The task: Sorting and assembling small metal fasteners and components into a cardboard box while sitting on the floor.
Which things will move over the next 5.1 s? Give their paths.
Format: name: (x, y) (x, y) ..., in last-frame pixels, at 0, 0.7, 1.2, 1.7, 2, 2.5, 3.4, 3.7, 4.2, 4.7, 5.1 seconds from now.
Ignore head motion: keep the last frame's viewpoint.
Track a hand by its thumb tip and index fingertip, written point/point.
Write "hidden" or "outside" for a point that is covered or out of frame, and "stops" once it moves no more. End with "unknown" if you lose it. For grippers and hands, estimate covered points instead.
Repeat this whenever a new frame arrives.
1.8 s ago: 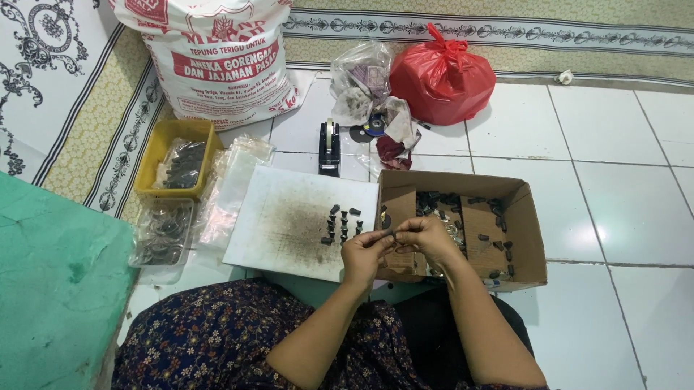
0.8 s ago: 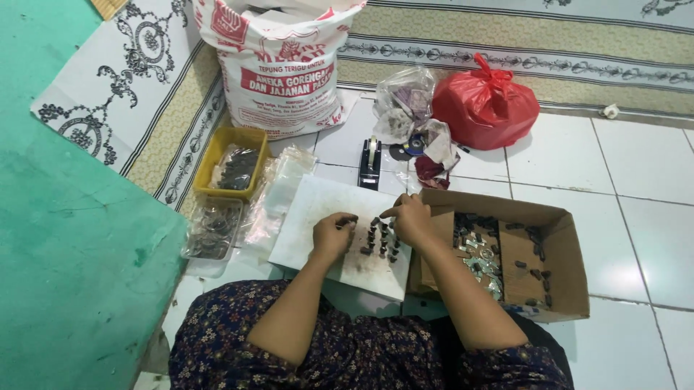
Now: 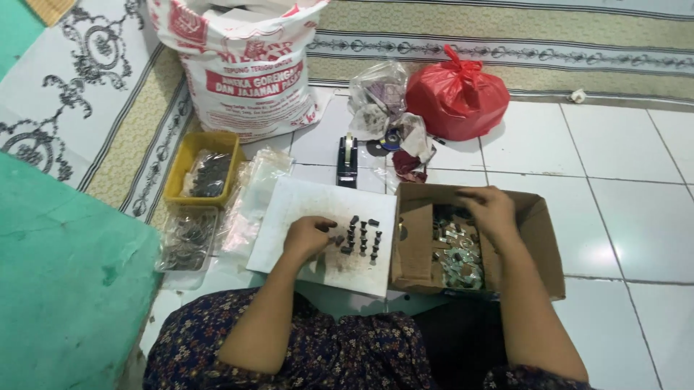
small black fastener: hidden hidden hidden (476, 214) (447, 215) (418, 238) (380, 247) (375, 249) (372, 248) (375, 257) (381, 263)
left hand: (324, 241)/(333, 227) (460, 234)/(460, 227) (472, 226)/(473, 218) (478, 219)/(475, 206) (452, 218)/(452, 211) (421, 246)/(419, 241) (390, 259)/(381, 246) (381, 260)/(374, 245) (376, 256)/(367, 246) (375, 261)/(366, 252) (381, 267)/(373, 258)
right hand: (464, 205)/(460, 194) (503, 237)/(507, 230) (487, 222)/(488, 214) (483, 216)/(486, 216) (455, 215)/(458, 212) (427, 237)/(425, 234) (415, 238)/(415, 230) (393, 244)/(392, 238) (381, 248)/(383, 244) (380, 259)/(382, 256) (386, 264)/(387, 261)

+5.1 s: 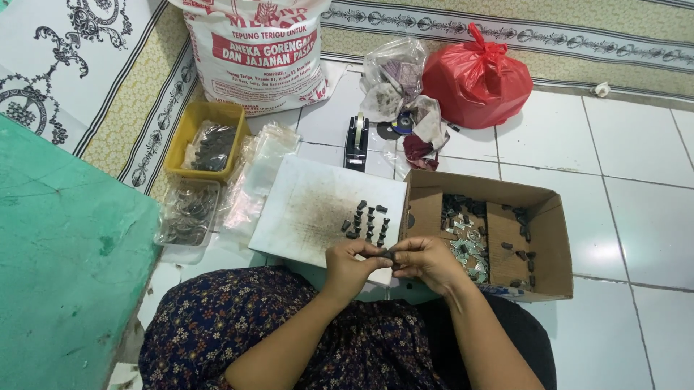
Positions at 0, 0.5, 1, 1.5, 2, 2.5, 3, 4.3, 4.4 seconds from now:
small black fastener: (387, 255) (377, 241) (330, 203) (336, 205) (342, 209) (349, 214) stops
left hand: (388, 260)/(380, 249) (376, 250)/(370, 239) (337, 211)/(335, 200) (339, 212)/(340, 203) (335, 206)/(333, 190) (435, 208)/(440, 194) (469, 229)/(471, 225) (476, 223)/(471, 211) (473, 223)/(470, 213)
right hand: (393, 257)/(394, 253) (383, 245)/(382, 241) (355, 204)/(357, 200) (348, 205)/(351, 206) (364, 206)/(362, 205) (506, 212)/(510, 207) (508, 227)/(509, 220) (475, 218)/(476, 212) (475, 221)/(476, 214)

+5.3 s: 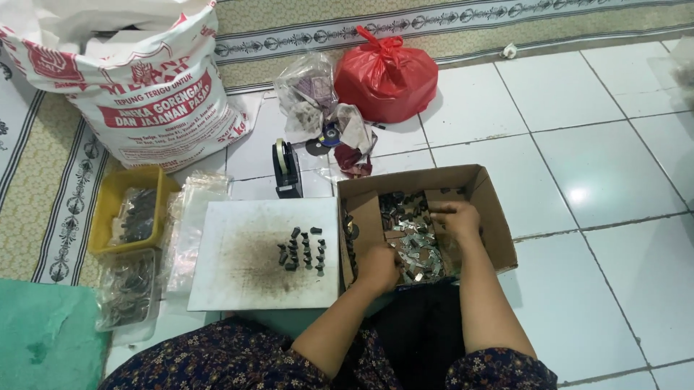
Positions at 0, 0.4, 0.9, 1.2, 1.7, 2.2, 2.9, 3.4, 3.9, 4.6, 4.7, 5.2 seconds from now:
small black fastener: hidden hidden hidden hidden hidden hidden (368, 247) (359, 247) (359, 254) (369, 256) (369, 259) (325, 241)
left hand: (395, 268)/(398, 265) (374, 265)/(373, 254) (364, 264)/(361, 259) (365, 263)/(362, 257) (364, 261)/(363, 255) (364, 260)/(364, 254) (368, 255)/(365, 247) (360, 257)/(354, 248) (359, 261)/(355, 254) (367, 265)/(364, 257) (367, 267)/(364, 259) (324, 259)/(323, 242)
right hand: (434, 216)/(441, 214) (415, 224)/(417, 215) (396, 269)/(396, 259) (378, 270)/(377, 242) (406, 230)/(403, 223) (384, 257)/(389, 249) (387, 238)/(392, 237) (371, 247)/(369, 244) (371, 255)/(368, 254) (374, 260)/(375, 256) (373, 262)/(374, 257) (332, 245)/(333, 237)

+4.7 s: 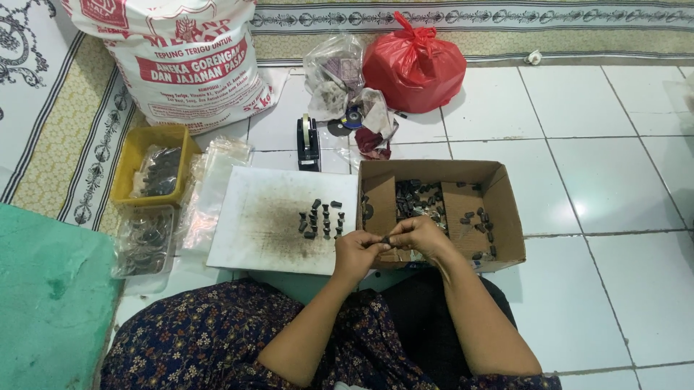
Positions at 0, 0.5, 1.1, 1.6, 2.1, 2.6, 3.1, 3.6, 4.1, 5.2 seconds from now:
small black fastener: (385, 239) (348, 216) (291, 202) (292, 203) (297, 206) (304, 211) stops
left hand: (383, 247)/(380, 239) (346, 232)/(347, 216) (293, 208)/(297, 198) (292, 206)/(297, 190) (304, 201)/(304, 182) (412, 227)/(413, 219) (406, 217)/(407, 214) (415, 209)/(416, 204) (421, 208)/(416, 199) (381, 208)/(382, 205)
right hand: (389, 243)/(390, 239) (354, 220)/(355, 213) (313, 200)/(311, 198) (318, 201)/(313, 199) (443, 173)/(442, 181) (452, 206)/(453, 207) (450, 207)/(451, 200) (429, 213)/(430, 202) (428, 210)/(425, 204) (402, 253)/(402, 243)

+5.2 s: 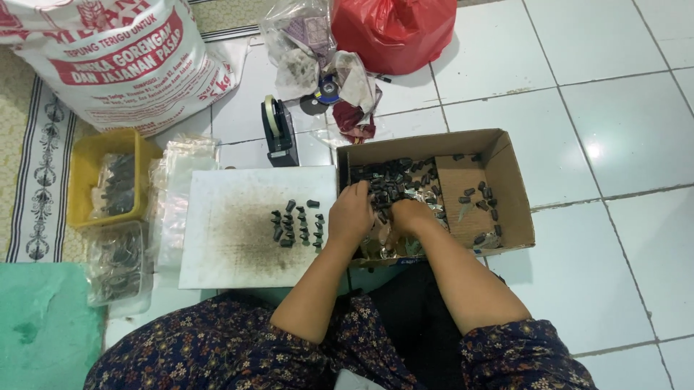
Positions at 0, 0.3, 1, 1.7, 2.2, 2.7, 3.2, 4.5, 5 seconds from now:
small black fastener: hidden hidden hidden (348, 231) (369, 230) (373, 230) (372, 228) hidden hidden
left hand: (365, 196)/(366, 192) (368, 198)/(366, 193) (373, 201)/(371, 192) (358, 242)/(350, 222) (371, 239)/(370, 227) (371, 232)/(373, 225) (369, 230)/(371, 225) (345, 236)/(346, 230) (347, 236)/(351, 230)
right hand: (397, 239)/(396, 227) (400, 217)/(402, 212) (394, 228)/(395, 224) (377, 223)/(374, 218) (379, 232)/(377, 225) (380, 231)/(378, 226) (378, 229)/(378, 225) (364, 218)/(364, 215) (370, 221)/(373, 217)

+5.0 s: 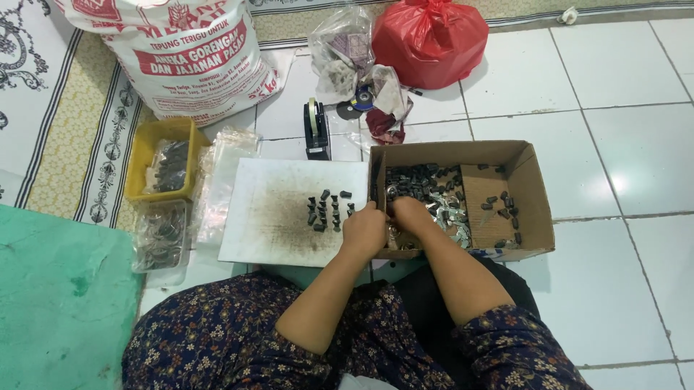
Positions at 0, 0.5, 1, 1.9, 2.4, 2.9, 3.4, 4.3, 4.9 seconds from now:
small black fastener: hidden (382, 212) (383, 214) (393, 220) (392, 225) (362, 201) (308, 179) (306, 187) (305, 192)
left hand: (375, 230)/(379, 225) (397, 225)/(382, 199) (387, 226)/(369, 192) (394, 233)/(378, 194) (394, 235)/(379, 195) (364, 211)/(346, 166) (299, 180)/(302, 165) (327, 171)/(323, 155) (419, 217)/(419, 216)
right hand: (395, 221)/(397, 218) (407, 206)/(411, 197) (396, 217)/(395, 208) (402, 223)/(400, 219) (395, 227)/(397, 223) (368, 210)/(370, 198) (319, 177)/(318, 173) (424, 161)/(426, 150) (453, 203)/(454, 201)

